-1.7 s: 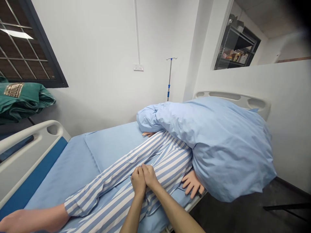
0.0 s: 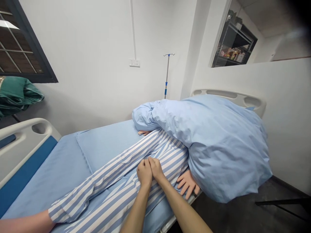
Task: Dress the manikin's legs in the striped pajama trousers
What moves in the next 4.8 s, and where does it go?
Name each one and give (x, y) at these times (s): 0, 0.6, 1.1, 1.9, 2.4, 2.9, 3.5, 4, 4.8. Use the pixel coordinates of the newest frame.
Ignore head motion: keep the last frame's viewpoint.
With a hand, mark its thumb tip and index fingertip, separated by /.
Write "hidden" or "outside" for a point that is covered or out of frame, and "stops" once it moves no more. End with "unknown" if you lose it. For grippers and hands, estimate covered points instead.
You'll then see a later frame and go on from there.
left hand: (146, 160)/(149, 167) (146, 161)/(150, 165) (151, 157)/(154, 163) (152, 159)/(155, 165) (132, 172)/(133, 180) (60, 224)/outside (47, 230)/(61, 226) outside/(56, 225) (42, 227)/(55, 228)
right hand: (149, 158)/(149, 166) (148, 158)/(151, 166) (154, 154)/(155, 161) (156, 155)/(156, 162) (155, 157)/(157, 165) (154, 158)/(156, 165) (94, 196)/(100, 204) (43, 227)/outside (51, 221)/outside

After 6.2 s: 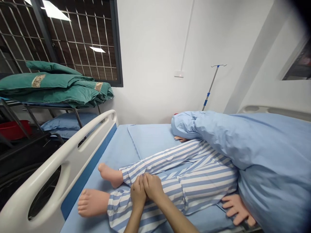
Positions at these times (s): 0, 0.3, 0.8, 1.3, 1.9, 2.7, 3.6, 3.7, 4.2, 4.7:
right hand: (146, 177)/(146, 183) (151, 175)/(150, 184) (156, 171)/(155, 181) (164, 172)/(162, 180) (169, 168)/(167, 176) (175, 167)/(173, 174) (186, 164)/(185, 172) (187, 163)/(185, 171) (185, 165)/(185, 173) (192, 164)/(193, 173)

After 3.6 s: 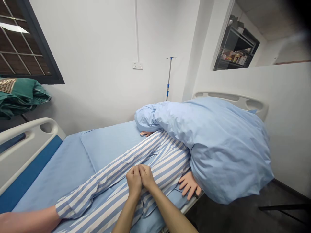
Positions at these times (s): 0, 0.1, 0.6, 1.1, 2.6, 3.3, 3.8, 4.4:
left hand: (137, 166)/(138, 174) (138, 164)/(140, 171) (137, 167)/(141, 173) (143, 165)/(146, 172) (150, 159)/(152, 167) (153, 158)/(157, 162) (156, 155)/(160, 159) (162, 157)/(164, 161)
right hand: (140, 164)/(140, 174) (142, 163)/(140, 172) (140, 166)/(140, 175) (146, 163)/(148, 171) (153, 160)/(153, 168) (156, 158)/(158, 164) (159, 154)/(162, 159) (164, 153)/(166, 158)

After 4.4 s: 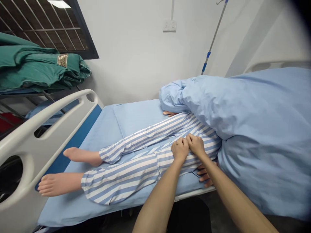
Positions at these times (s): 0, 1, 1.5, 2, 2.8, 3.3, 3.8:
manikin's right leg in striped pajamas: (132, 142) (132, 142) (132, 142) (132, 142) (131, 141) (127, 142) (125, 138)
left hand: (184, 140)/(185, 143) (104, 159)/(106, 160) unknown
right hand: (187, 136)/(188, 141) (175, 144)/(176, 145) (96, 155)/(95, 143) (93, 165)/(96, 155) (94, 163)/(91, 154) (89, 165)/(91, 156) (77, 163)/(84, 148)

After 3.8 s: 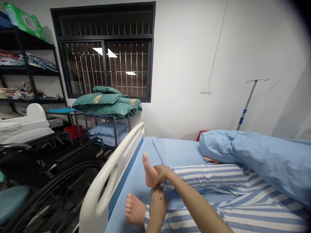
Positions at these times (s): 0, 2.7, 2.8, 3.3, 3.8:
manikin's right leg in striped pajamas: (199, 177) (198, 157) (208, 154) (214, 151) (197, 179)
right hand: (154, 189)/(153, 175) (173, 147)/(170, 141) (186, 135)/(181, 131) (195, 127)/(190, 122) (152, 186)/(153, 175)

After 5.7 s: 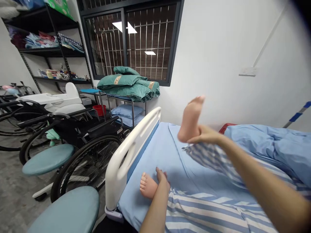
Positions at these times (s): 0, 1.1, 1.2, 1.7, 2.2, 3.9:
manikin's right leg in striped pajamas: (226, 160) (233, 166) (235, 162) (257, 151) (221, 177) (217, 177)
left hand: (156, 171)/(148, 174) (149, 174)/(151, 176) (150, 174)/(153, 175) (161, 170)/(164, 170) (146, 174)/(150, 178) (153, 180)/(157, 171)
right hand: (182, 148)/(179, 137) (180, 156)/(179, 145) (193, 145)/(188, 132) (229, 120)/(224, 113) (167, 174)/(169, 162) (191, 204)/(196, 199)

